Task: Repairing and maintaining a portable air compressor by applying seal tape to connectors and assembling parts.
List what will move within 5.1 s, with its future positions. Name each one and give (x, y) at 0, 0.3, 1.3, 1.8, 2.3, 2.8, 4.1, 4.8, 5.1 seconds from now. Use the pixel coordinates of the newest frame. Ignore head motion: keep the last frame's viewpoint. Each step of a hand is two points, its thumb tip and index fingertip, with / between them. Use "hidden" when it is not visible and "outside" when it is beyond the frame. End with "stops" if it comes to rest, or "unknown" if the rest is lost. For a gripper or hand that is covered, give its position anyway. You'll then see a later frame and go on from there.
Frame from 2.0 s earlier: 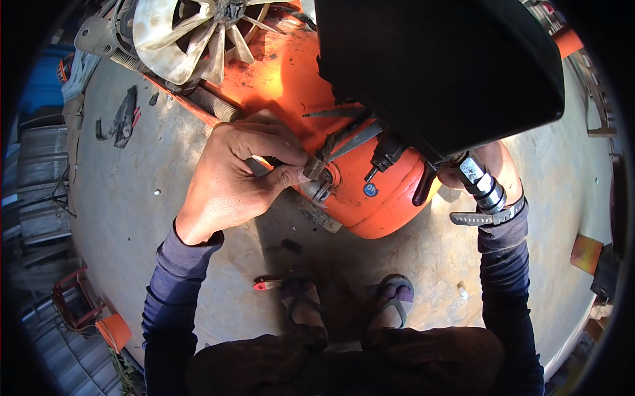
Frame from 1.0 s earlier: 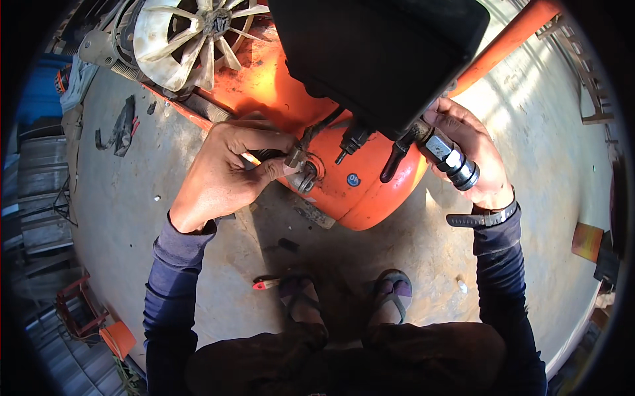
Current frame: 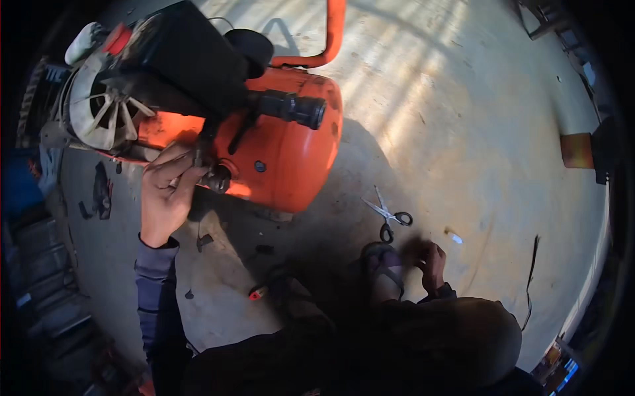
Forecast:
black-handled scissors: (388, 216) (384, 212) (369, 114) (361, 100) (301, 104) (252, 107) (252, 115) (346, 70) (418, 138)
short black hose with brass fitting: (201, 153) (188, 135) (204, 136) (205, 121) (212, 114) (198, 121) (204, 130) (198, 145) (201, 143)
left hand: (190, 171)/(191, 167) (184, 162)/(194, 159) (195, 166)/(191, 151) (181, 144)/(183, 134) (182, 146)/(199, 129) (174, 146)/(187, 132) (205, 184)/(201, 146) (197, 184)/(201, 163) (196, 178)/(203, 162)
right hand: (425, 240)/(417, 245) (396, 219)/(404, 216) (375, 133)/(372, 112) (351, 79)/(352, 66) (285, 69)/(288, 69) (271, 66)/(272, 79) (268, 92)/(260, 92) (350, 67)/(343, 78) (423, 131)/(422, 136)

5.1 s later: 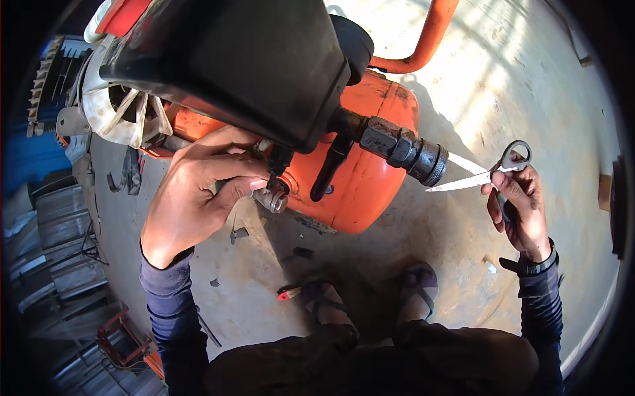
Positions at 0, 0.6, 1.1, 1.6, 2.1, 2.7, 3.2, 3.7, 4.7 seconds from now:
black-handled scissors: (491, 176) (438, 229) (429, 238) stops
small white glue bottle: (491, 267) (491, 267) (491, 267) (491, 267) (491, 267) (491, 267) (491, 267) (491, 267) (454, 230)
short black hose with brass fitting: (264, 146) (265, 143) (267, 138) (268, 125) (269, 128) (266, 127) (275, 130) (273, 133) (270, 141)
left hand: (254, 185)/(265, 168) (239, 173)/(261, 163) (256, 171)/(264, 156) (233, 155)/(248, 142) (238, 160)/(252, 144) (239, 159)/(248, 144) (240, 170)/(258, 153) (228, 170)/(229, 158) (245, 177)/(261, 162)
right hand: (499, 172)/(495, 176) (443, 224)/(444, 227) (434, 232)/(434, 237) (310, 208)/(298, 192) (292, 172)/(278, 160) (297, 160)/(288, 139) (408, 266)/(404, 258) (478, 269)/(471, 276) (447, 246)/(447, 217)

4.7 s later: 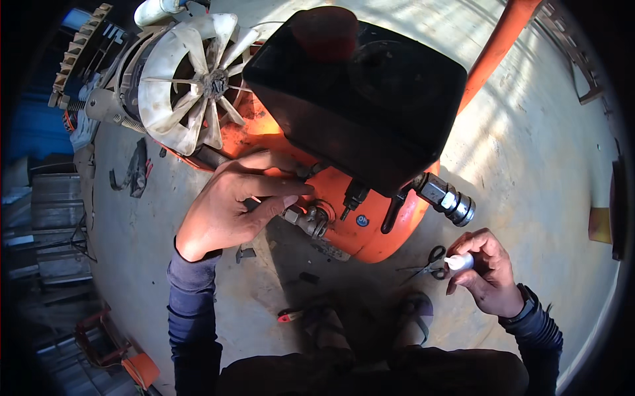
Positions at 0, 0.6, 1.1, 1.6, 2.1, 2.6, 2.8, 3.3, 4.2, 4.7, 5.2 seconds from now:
small white glue bottle: (460, 261) (374, 195) (371, 199) (368, 199) (365, 199) (366, 198) (364, 200) (366, 197) (369, 206) (411, 203) (472, 188)
left hand: (286, 199)/(306, 188) (293, 203)/(309, 189) (290, 203)/(308, 186) (289, 204)/(309, 187) (288, 202)/(307, 185) (286, 198)/(307, 184) (285, 200)/(305, 187) (285, 197)/(305, 185) (283, 199)/(304, 186) (279, 193)/(294, 178) (274, 202)/(282, 193)
right hand: (456, 273)/(458, 249) (380, 208)/(379, 182) (379, 205)/(386, 177) (377, 207)/(382, 170) (376, 207)/(381, 166) (376, 207)/(381, 170) (372, 208)/(379, 169) (374, 207)/(376, 179) (371, 203)/(374, 183) (406, 213)/(406, 185) (470, 202)/(468, 187)

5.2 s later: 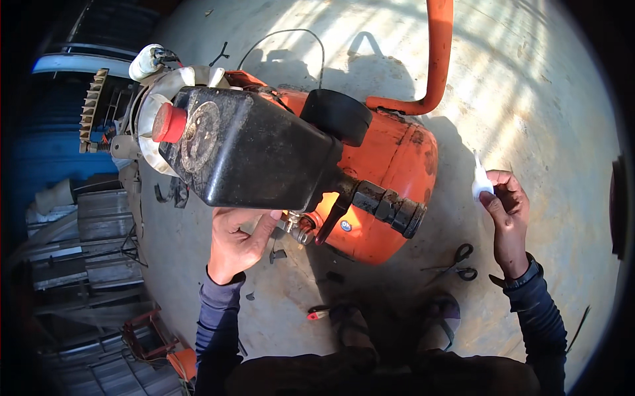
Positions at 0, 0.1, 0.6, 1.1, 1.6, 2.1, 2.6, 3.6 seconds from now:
black-handled scissors: (452, 265) (452, 265) (452, 265) (452, 265) (452, 265) (452, 265) (455, 264) (358, 229)
small white glue bottle: (482, 183) (487, 181) (498, 184) (514, 188) (512, 190) (514, 192) stops
short black hose with brass fitting: (288, 191) (288, 192) (287, 199) (287, 199) (290, 193) (293, 189) (295, 185) (300, 166)
left hand: (274, 214)/(280, 207) (273, 214)/(278, 205) (269, 215)/(277, 199) (219, 242)/(216, 221) (227, 282)/(218, 249) (269, 248)/(266, 221) (291, 202)/(286, 188) (284, 183)/(278, 170)
right hand: (485, 197)/(483, 180) (489, 188)/(488, 172) (502, 183)/(504, 168) (506, 187)/(510, 179) (505, 187)/(511, 186) (505, 190)/(515, 186) (464, 268)/(461, 250) (372, 242)/(386, 244)

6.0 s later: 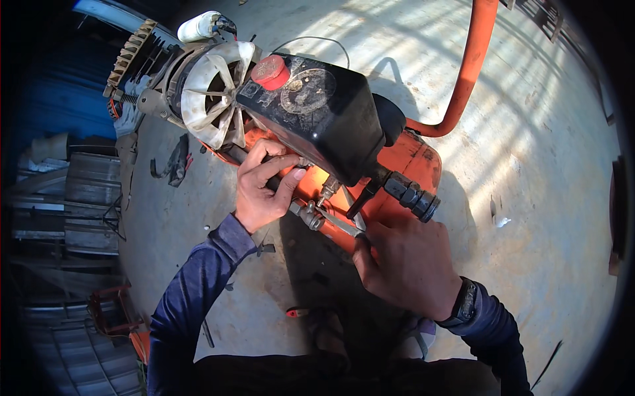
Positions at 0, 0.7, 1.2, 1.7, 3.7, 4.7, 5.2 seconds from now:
black-handled scissors: (360, 233) (359, 218) (358, 222) (415, 287) (411, 299) stops
small white glue bottle: (503, 222) (503, 222) (503, 222) (503, 222) (316, 219) stops
short black hose with brass fitting: (307, 163) (319, 161) (317, 160) (334, 160) (319, 161) stops
left hand: (299, 171)/(297, 158) (305, 168)/(303, 155) (306, 168)/(305, 155) (315, 168)/(315, 155) (311, 170)/(311, 157) (310, 170)/(310, 155) unknown
right hand: (372, 242)/(388, 248) (368, 236)/(386, 243) (360, 239)/(377, 240) (414, 295)/(421, 292) (375, 214)/(353, 190) (375, 207)/(347, 186) (377, 209)/(344, 186)

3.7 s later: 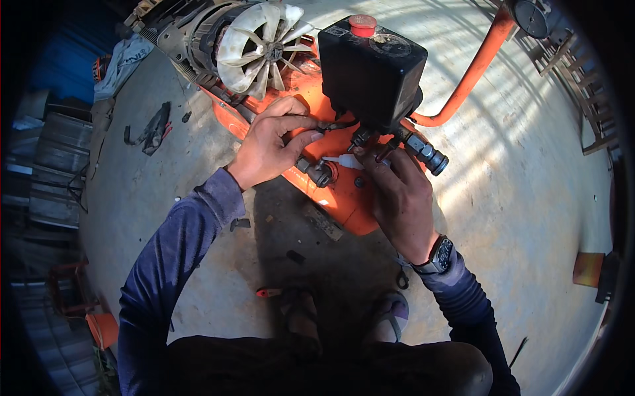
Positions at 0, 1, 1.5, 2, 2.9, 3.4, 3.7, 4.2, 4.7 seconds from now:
small white glue bottle: (349, 161) (349, 160) (348, 160) (349, 161) (468, 237) (460, 239) stops
small gray sandpaper scrap: (240, 224) (240, 224) (240, 224) (240, 224) (240, 224) (240, 224) (239, 224) (255, 228) (321, 238)
right hand: (374, 184)/(360, 157) (374, 177)/(357, 151) (376, 180)/(353, 151) (377, 182)/(356, 153) (464, 232)/(469, 229) (457, 232)/(469, 231) (457, 249)/(472, 247) (372, 276)/(378, 262) (336, 237)/(332, 234)

